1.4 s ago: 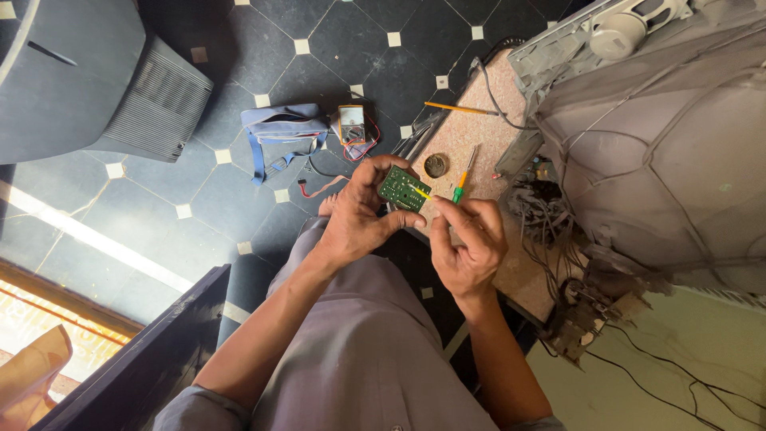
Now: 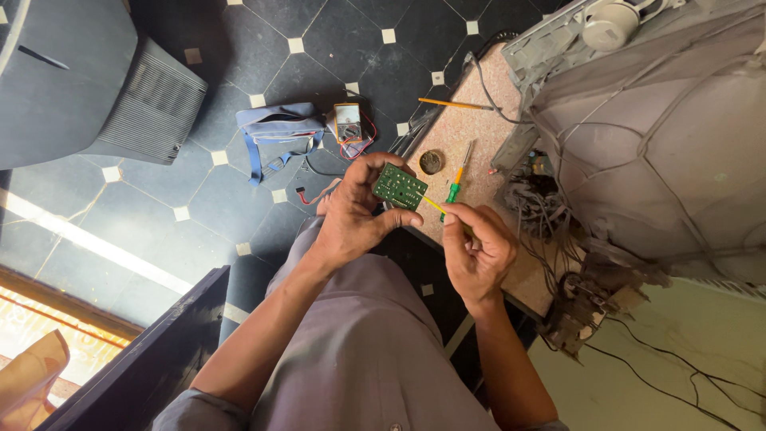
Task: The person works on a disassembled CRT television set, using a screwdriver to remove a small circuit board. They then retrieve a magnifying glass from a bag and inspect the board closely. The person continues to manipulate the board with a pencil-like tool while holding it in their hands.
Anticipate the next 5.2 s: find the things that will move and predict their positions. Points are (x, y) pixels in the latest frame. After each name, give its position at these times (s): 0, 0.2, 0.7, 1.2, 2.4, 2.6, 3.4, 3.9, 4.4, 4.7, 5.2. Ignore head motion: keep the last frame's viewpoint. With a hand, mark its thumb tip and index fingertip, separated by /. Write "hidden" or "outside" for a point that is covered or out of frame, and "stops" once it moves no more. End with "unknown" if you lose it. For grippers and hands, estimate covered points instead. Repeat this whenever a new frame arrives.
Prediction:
small green circuit board: (400, 187) (403, 187) (408, 186) (410, 185) (410, 190) (411, 189) (357, 183) (382, 249) (470, 336) (490, 363) (500, 364)
thin yellow screwdriver: (442, 210) (450, 208) (451, 209) (460, 203) (456, 213) (459, 215) (474, 191) (464, 195) stops
yellow-handled soldering iron: hidden hidden hidden hidden hidden hidden hidden (609, 324) (620, 329) (617, 331) (620, 417)
left hand: (418, 220)/(402, 166) (421, 219)/(405, 165) (425, 218)/(410, 163) (427, 217)/(412, 161) (427, 222)/(414, 166) (427, 222)/(414, 167) (380, 207)/(352, 169) (393, 271)/(390, 242) (478, 355)/(474, 328) (501, 380)/(495, 353) (511, 390)/(506, 357)
right hand: (452, 212)/(449, 202) (458, 216)/(456, 202) (461, 220)/(462, 203) (467, 214)/(468, 198) (461, 216)/(458, 204) (464, 216)/(459, 204) (472, 198)/(482, 192) (467, 294)/(463, 294) (584, 333)/(591, 333) (585, 324)/(586, 331) (570, 398)/(575, 394)

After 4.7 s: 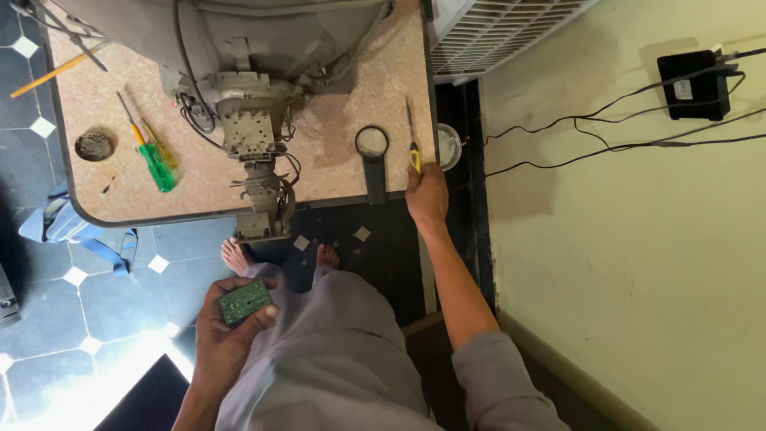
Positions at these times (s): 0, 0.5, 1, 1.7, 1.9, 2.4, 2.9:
small green circuit board: (244, 302) (248, 297) (219, 341) (121, 372) (107, 365) (102, 342) hidden
yellow-handled soldering iron: (414, 154) (402, 250) outside outside (1, 392) outside outside
left hand: (270, 308)/(253, 285) (272, 314)/(265, 282) (233, 364)/(256, 316) (146, 378)/(160, 352) (132, 354)/(143, 340) (94, 311)/(126, 306) (86, 304)/(112, 292)
right hand: (410, 168)/(419, 174) (401, 258)/(405, 250) (330, 395)/(337, 373) (153, 383)/(148, 355) (128, 377)/(127, 351) (137, 411)/(152, 389) (107, 287)/(95, 258)

